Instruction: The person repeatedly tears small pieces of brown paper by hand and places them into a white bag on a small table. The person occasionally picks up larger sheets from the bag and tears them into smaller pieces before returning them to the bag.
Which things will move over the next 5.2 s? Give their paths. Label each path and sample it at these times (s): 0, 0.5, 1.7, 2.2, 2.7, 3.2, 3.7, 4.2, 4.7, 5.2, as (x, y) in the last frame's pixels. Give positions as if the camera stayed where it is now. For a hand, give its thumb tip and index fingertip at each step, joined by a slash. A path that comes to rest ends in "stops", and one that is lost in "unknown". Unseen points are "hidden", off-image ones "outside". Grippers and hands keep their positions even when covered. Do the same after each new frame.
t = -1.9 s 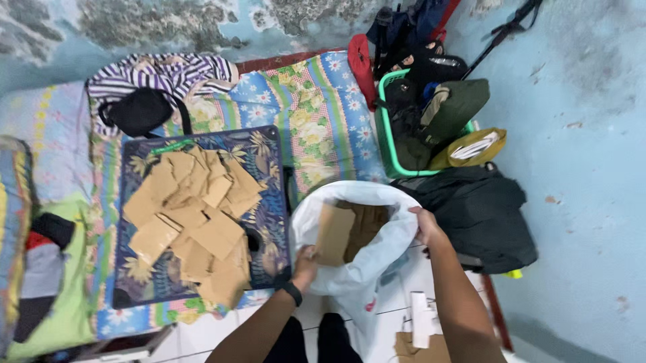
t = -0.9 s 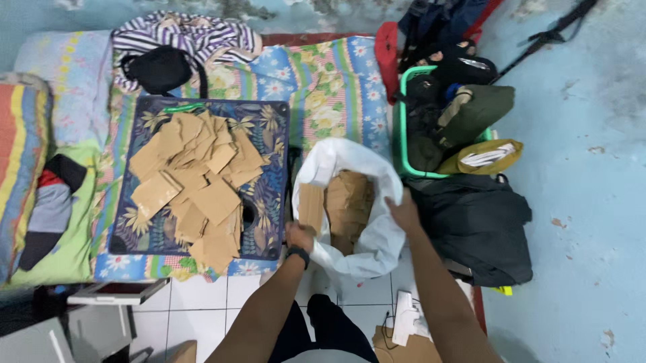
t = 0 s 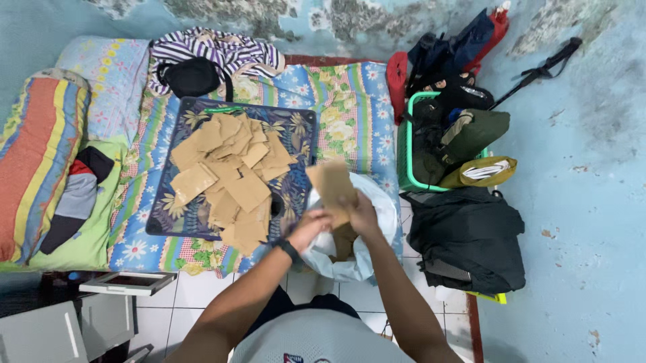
long brown cardboard piece: (332, 190) (251, 170) (264, 190) (268, 193) (262, 190) (282, 217) (356, 286) (339, 276) (281, 204) (258, 182)
torn brown cardboard half: hidden hidden hidden hidden hidden (277, 172) (298, 232) hidden hidden hidden
left hand: (333, 218)/(335, 216) (233, 160)/(235, 128) (272, 175)/(271, 179) (256, 177)/(262, 160) (258, 172)/(264, 170) (277, 164)/(282, 163) (300, 227)/(304, 226) (317, 240)/(322, 231) (272, 199)/(286, 188) (254, 194)/(247, 159)
right hand: (342, 199)/(341, 191) (263, 170)/(270, 158) (252, 203)/(253, 200) (274, 202)/(287, 193) (268, 204)/(273, 200) (283, 220)/(288, 214) (347, 294)/(366, 289) (334, 284)/(348, 278) (267, 233)/(290, 209) (258, 199)/(265, 193)

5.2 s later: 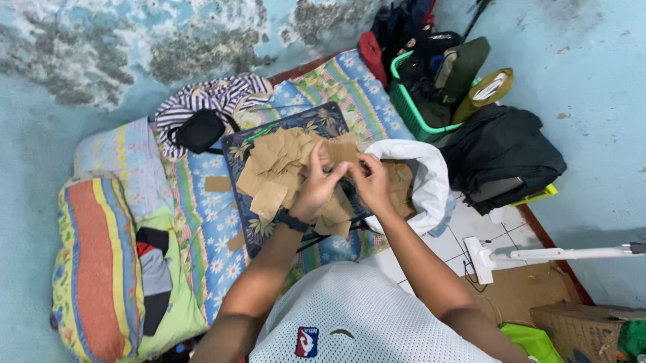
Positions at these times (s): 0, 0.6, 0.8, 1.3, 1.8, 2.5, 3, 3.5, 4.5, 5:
long brown cardboard piece: (341, 153) (320, 150) (326, 140) (345, 156) (418, 177) hidden hidden hidden hidden hidden
square brown cardboard piece: (317, 179) (317, 179) (317, 179) (317, 179) (317, 179) (317, 179) (317, 179) (322, 165) (370, 138) (375, 130)
left hand: (342, 164)/(321, 142) (313, 147)/(307, 135) (330, 153)/(298, 128) (338, 153)/(349, 152) (354, 161)/(359, 159) (284, 173)/(281, 170) (285, 182)/(279, 176) (305, 176)/(295, 163) (348, 146)/(356, 139) (381, 161)/(373, 121)
right hand: (349, 165)/(352, 158) (336, 161)/(339, 159) (339, 157)/(342, 152) (359, 168)/(361, 167) (422, 196)/(421, 195) (345, 186)/(353, 172) (325, 187)/(332, 162) (327, 169)/(332, 159) (389, 151)/(395, 130) (373, 151)/(382, 143)

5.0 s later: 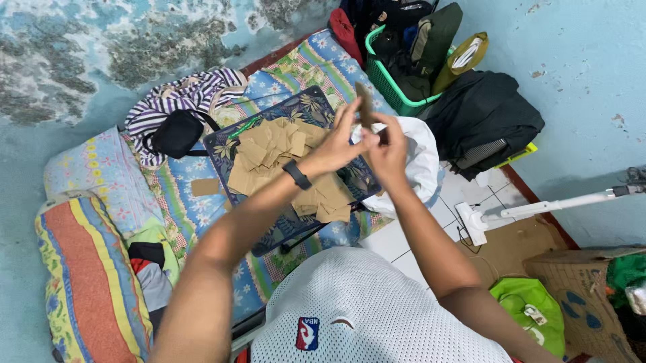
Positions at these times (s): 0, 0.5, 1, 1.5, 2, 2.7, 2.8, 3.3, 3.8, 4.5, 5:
square brown cardboard piece: (364, 108) (356, 133) (353, 134) (400, 155) (382, 141) hidden hidden hidden hidden hidden hidden
tapered brown cardboard scrap: (232, 235) (232, 235) (232, 235) (232, 235) (232, 235) (232, 235) (232, 235) (232, 235) (228, 222) (192, 221) (238, 186)
left hand: (375, 140)/(360, 100) (347, 132)/(341, 112) (346, 137)/(350, 131) (366, 147)/(358, 139) (337, 178)/(335, 178) (186, 237)/(190, 237) (185, 235)/(190, 237) (225, 233)/(211, 232) (227, 228)/(223, 224) (188, 234)/(192, 228) (237, 191)/(233, 183)
right hand: (365, 131)/(372, 120) (366, 142)/(369, 144) (355, 166)/(368, 144) (408, 170)/(405, 171) (375, 160)/(381, 148) (235, 183)/(230, 177) (221, 187)/(216, 179) (159, 211)/(147, 201) (200, 212)/(192, 205) (225, 207)/(215, 184) (253, 197)/(253, 189)

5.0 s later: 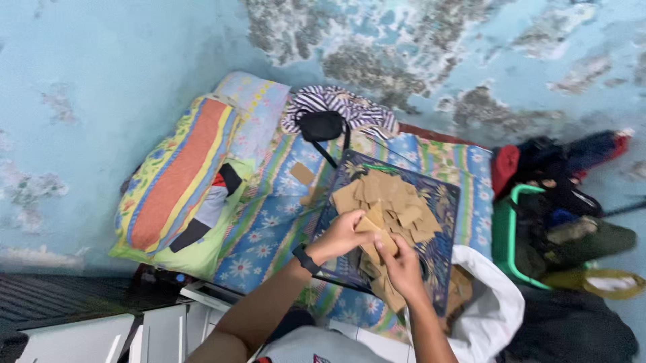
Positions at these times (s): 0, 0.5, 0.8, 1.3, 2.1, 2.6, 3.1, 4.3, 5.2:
tapered brown cardboard scrap: (376, 230) (404, 213) (406, 193) (412, 213) (420, 266) (422, 268) (440, 265) (437, 273) (468, 276)
left hand: (376, 234)/(376, 225) (392, 214)/(389, 198) (409, 212)/(415, 200) (413, 223)/(421, 221) (428, 266)/(427, 262) (432, 255)/(429, 257) (445, 260)/(446, 253) (431, 260)/(429, 258) (459, 267)/(469, 262)
right hand: (377, 245)/(379, 239) (408, 228)/(405, 228) (391, 235)/(411, 207) (426, 237)/(429, 228) (424, 268)/(423, 274) (433, 271)/(438, 270) (447, 274)/(450, 266) (463, 317)/(478, 317) (456, 302)/(497, 291)

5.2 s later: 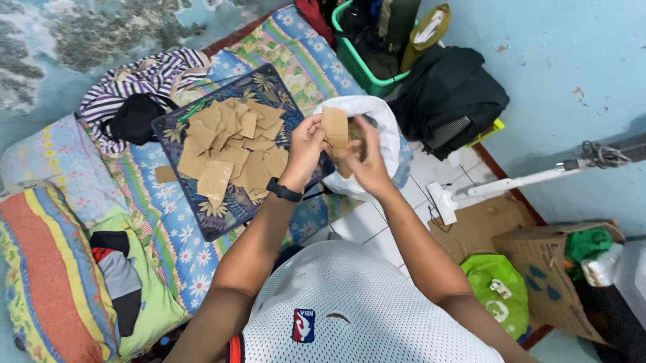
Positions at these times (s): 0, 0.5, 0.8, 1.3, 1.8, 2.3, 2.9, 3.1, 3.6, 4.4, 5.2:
tapered brown cardboard scrap: (335, 128) (336, 149) (367, 146) hidden hidden hidden hidden hidden hidden hidden hidden
rectangular brown cardboard scrap: (166, 173) (166, 173) (166, 173) (166, 173) (166, 173) (166, 173) (166, 173) (166, 173) (166, 173) (172, 184) (217, 168)
angular brown cardboard scrap: (211, 175) (211, 175) (211, 175) (211, 175) (211, 175) (211, 175) (211, 175) (211, 175) (211, 183) (184, 191) (225, 189)
left hand: (325, 127)/(330, 117) (331, 145)/(334, 127) (322, 136)/(323, 127) (286, 149)/(283, 142) (185, 199)/(189, 198) (178, 197)/(182, 201) (208, 177)/(196, 189) (205, 183)/(201, 190) (204, 184)/(201, 185) (172, 188)/(165, 183) (204, 185)/(209, 178)
right hand: (343, 154)/(357, 118) (342, 152)/(333, 148) (368, 151)/(371, 150) (328, 128)/(328, 121) (211, 143)/(212, 143) (140, 138)/(140, 133) (134, 164)/(127, 157) (138, 164)/(127, 159) (129, 169)/(121, 164) (152, 167)/(145, 162) (231, 168)/(229, 152)

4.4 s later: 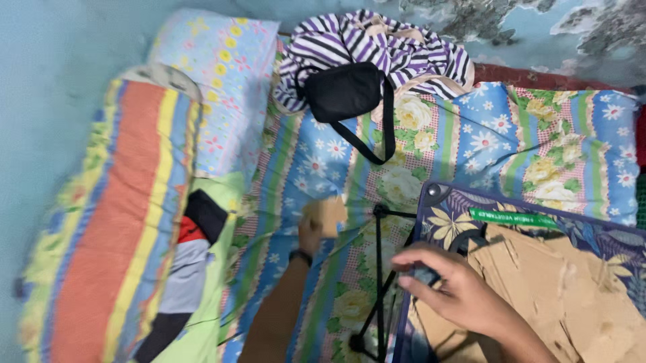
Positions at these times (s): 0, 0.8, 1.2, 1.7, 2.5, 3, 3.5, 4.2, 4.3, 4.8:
rectangular brown cardboard scrap: (327, 213) outside outside outside hidden hidden hidden outside stops
angular brown cardboard scrap: (325, 222) outside outside (525, 362) outside hidden hidden hidden outside hidden
left hand: (324, 218)/(320, 204) outside outside (518, 361)/(508, 359) outside unknown
right hand: (405, 284)/(399, 263) outside outside outside outside unknown

